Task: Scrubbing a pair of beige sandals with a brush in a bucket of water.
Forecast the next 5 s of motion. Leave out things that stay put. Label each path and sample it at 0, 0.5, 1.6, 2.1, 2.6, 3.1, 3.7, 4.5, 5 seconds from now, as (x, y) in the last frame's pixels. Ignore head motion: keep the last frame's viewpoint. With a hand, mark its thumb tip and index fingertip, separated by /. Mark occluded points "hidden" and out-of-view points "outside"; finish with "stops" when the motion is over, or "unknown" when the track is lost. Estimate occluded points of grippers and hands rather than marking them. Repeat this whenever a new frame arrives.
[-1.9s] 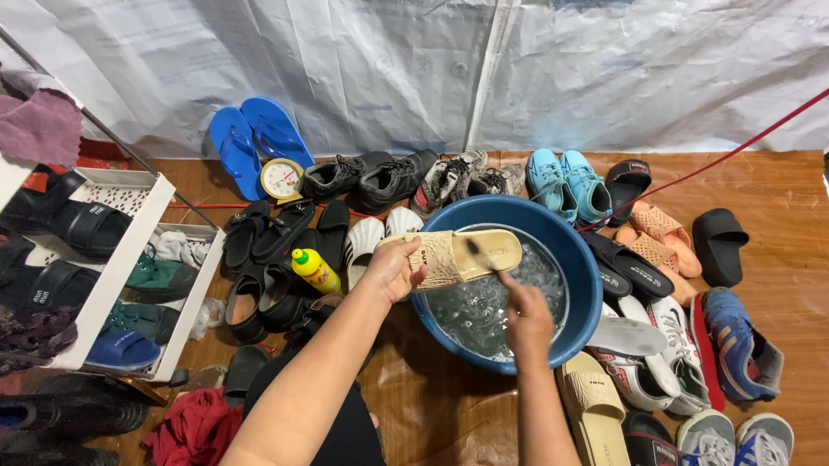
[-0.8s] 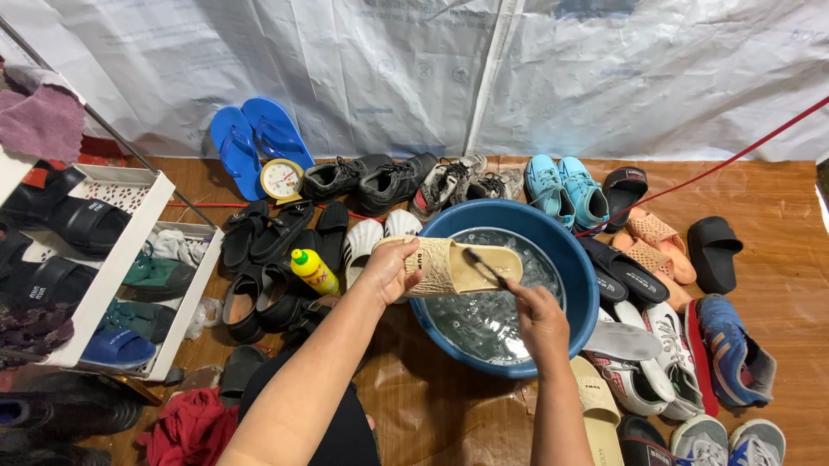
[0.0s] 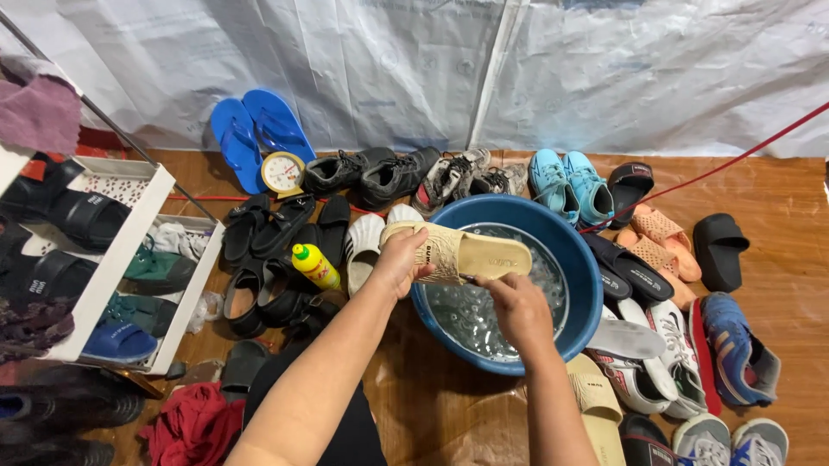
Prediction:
beige slide sandal: (455, 254) (457, 253) (437, 250) (436, 251) (435, 253) (434, 259) (437, 256) (451, 265) (457, 274)
dark toothbrush: (477, 278) (477, 281) (516, 267) (507, 273) (494, 276) (466, 279) (492, 273) (494, 266) (480, 267)
left hand: (426, 227)/(422, 230) (421, 229)/(419, 233) (407, 225)/(398, 229) (407, 226)/(397, 231) (408, 228)/(397, 234) (408, 234)/(396, 240) (408, 231)/(395, 239) (417, 237)/(405, 243) (433, 243)/(421, 246)
right hand: (495, 291)/(479, 288) (501, 297)/(486, 284) (536, 304)/(527, 288) (520, 311)/(516, 294) (504, 311)/(501, 291) (480, 313)/(475, 294) (502, 308)/(499, 289) (522, 293)/(509, 281) (485, 282)/(481, 272)

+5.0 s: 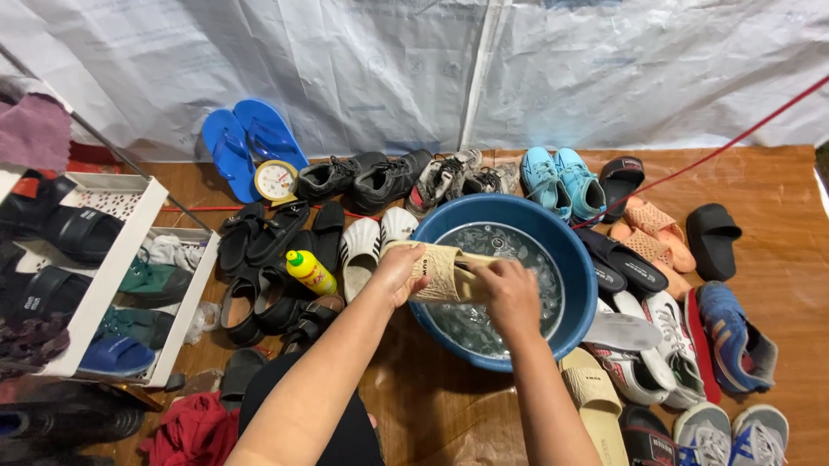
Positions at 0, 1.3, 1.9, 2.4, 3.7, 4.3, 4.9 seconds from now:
beige slide sandal: (447, 273) (463, 250) (459, 252) (461, 255) (423, 272) (423, 267) (421, 265)
dark toothbrush: (469, 265) (470, 287) (473, 289) (477, 287) (452, 298) (455, 299) (475, 287)
left hand: (421, 244)/(411, 248) (425, 221)/(426, 225) (422, 226)/(425, 229) (419, 231)/(420, 236) (421, 237)/(409, 254) (417, 231)/(405, 249) (416, 225)/(404, 246)
right hand: (475, 280)/(471, 270) (495, 306)/(478, 293) (502, 310)/(485, 296) (502, 308)/(488, 297) (456, 313)/(444, 292) (464, 318)/(456, 299) (489, 320)/(482, 297)

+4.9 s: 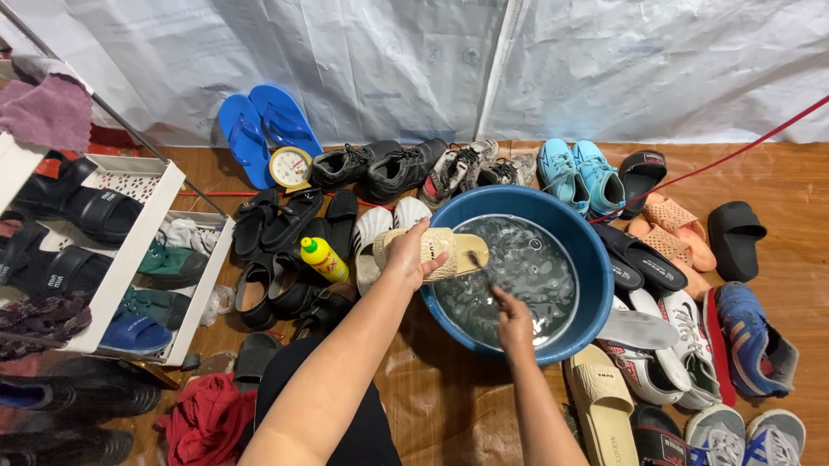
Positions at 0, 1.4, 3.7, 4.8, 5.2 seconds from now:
beige slide sandal: (435, 254) (492, 272) (546, 228) (522, 284) (537, 264)
dark toothbrush: (488, 278) (531, 239) hidden (746, 238) (685, 263)
yellow dish soap bottle: (324, 259) (324, 259) (326, 134) (730, 321) (793, 354)
left hand: (432, 213)/(418, 234) (450, 221)/(447, 224) (486, 351)/(484, 346) (521, 307)/(506, 291) (547, 288)/(527, 274)
right hand: (502, 312)/(495, 289) (518, 277)/(520, 268) (354, 120)/(370, 89) (719, 357)/(733, 280) (698, 363)/(686, 290)

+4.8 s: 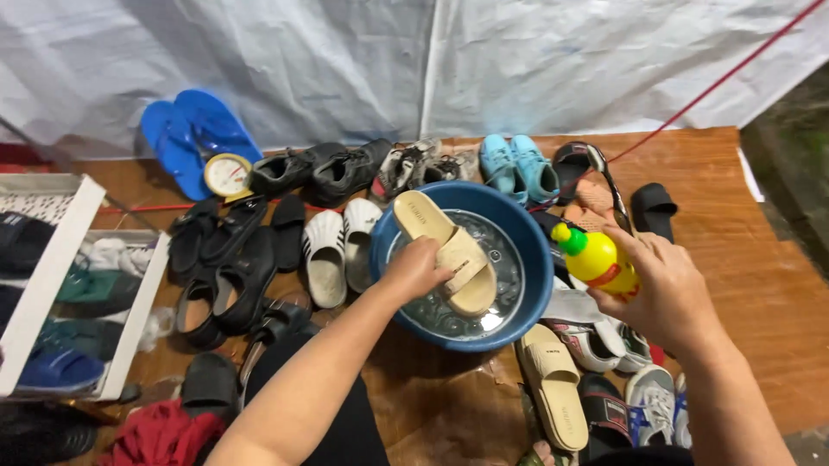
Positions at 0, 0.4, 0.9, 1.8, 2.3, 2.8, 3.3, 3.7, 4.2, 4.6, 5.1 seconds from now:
beige slide sandal: (447, 252) (458, 232) (459, 235) (450, 235) (468, 245) (462, 243) (465, 237) (462, 235) (451, 227) (444, 221) (454, 218)
dark toothbrush: (614, 194) (573, 221) (541, 221) (600, 177) (780, 330) (674, 371) (669, 371) (664, 371) (595, 264) (499, 276) (525, 255)
yellow dish soap bottle: (600, 261) (639, 283) (625, 260) (582, 246) (730, 341) (663, 356) (651, 342) (659, 335) (637, 323) stops
left hand: (446, 274)/(433, 260) (468, 254)/(450, 243) (470, 256)/(454, 243) (461, 253)/(442, 240) (477, 267)/(455, 250) (472, 264)/(448, 247) (474, 260)/(451, 244) (471, 256)/(449, 242) (460, 247)/(442, 236) (456, 246)/(438, 236) (468, 242)/(451, 232)
right hand: (598, 296)/(605, 230) (586, 304)/(574, 242) (569, 292)/(549, 239) (576, 270)/(588, 211) (677, 355)/(735, 340) (622, 360)/(671, 365) (609, 345)/(659, 353) (626, 354)/(681, 354) (647, 350)/(623, 288) (536, 305)/(525, 279) (556, 293)/(540, 271)

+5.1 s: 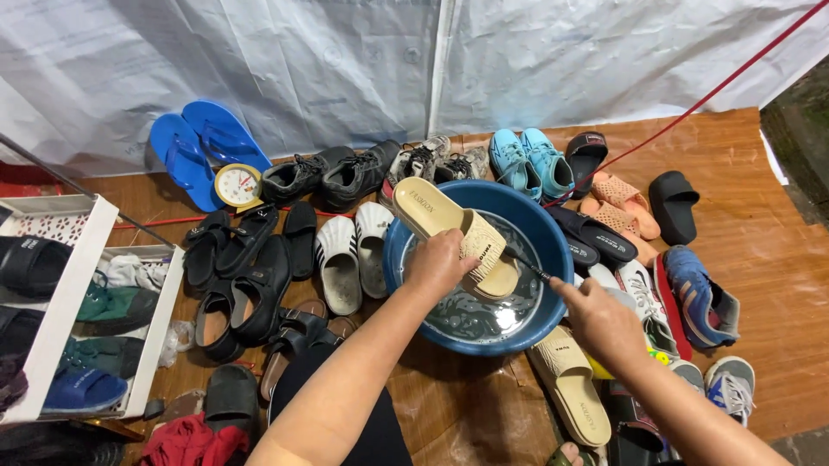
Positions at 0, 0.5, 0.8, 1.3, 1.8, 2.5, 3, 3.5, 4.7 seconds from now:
beige slide sandal: (459, 236) (457, 227) (459, 227) (469, 242) (455, 234) (459, 240) (473, 251) (471, 245) (454, 229)
dark toothbrush: (534, 269) (515, 296) (523, 295) (535, 280) (525, 295) (533, 279) (523, 284) (514, 296) (529, 274)
left hand: (474, 260)/(456, 250) (471, 253)/(455, 245) (472, 256)/(457, 248) (479, 264)/(461, 255) (472, 262)/(452, 251) (475, 264)/(455, 254) (485, 273)/(465, 261) (481, 269)/(464, 257) (470, 253)/(451, 245)
right hand: (568, 307)/(550, 285) (563, 317)/(545, 303) (568, 315)/(553, 302) (563, 307)/(550, 290) (563, 313)/(548, 301) (573, 306)/(557, 291) (551, 308)/(533, 292) (547, 317)/(526, 302) (578, 304)/(557, 288)

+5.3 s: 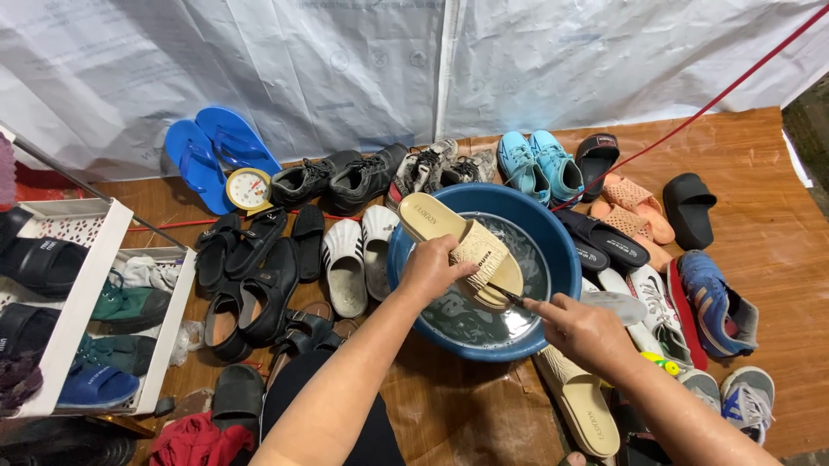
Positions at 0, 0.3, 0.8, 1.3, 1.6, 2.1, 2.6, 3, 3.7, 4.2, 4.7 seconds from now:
beige slide sandal: (464, 249) (474, 257) (463, 247) (455, 245) (460, 249) (477, 259) (476, 261) (480, 262) (474, 267) (465, 258) (461, 257)
dark toothbrush: (512, 296) (516, 295) (518, 299) (536, 274) (534, 283) (528, 278) (534, 282) (516, 301) (517, 299) (520, 278) (537, 277)
left hand: (477, 271)/(456, 259) (485, 277)/(465, 266) (476, 273)/(458, 261) (470, 266)/(451, 254) (473, 270)/(456, 257) (486, 279)/(469, 268) (489, 281)/(468, 269) (487, 283)/(468, 270) (480, 284)/(467, 276) (477, 275)/(461, 266) (474, 273)/(456, 268)
right hand: (553, 312)/(531, 301) (544, 313)/(525, 299) (556, 314)/(538, 304) (583, 308)/(560, 294) (572, 309)/(552, 292) (549, 301)/(533, 286) (546, 299)/(548, 292) (533, 319)/(531, 311) (535, 315)/(529, 303) (537, 299)/(532, 283) (556, 297)/(555, 283)

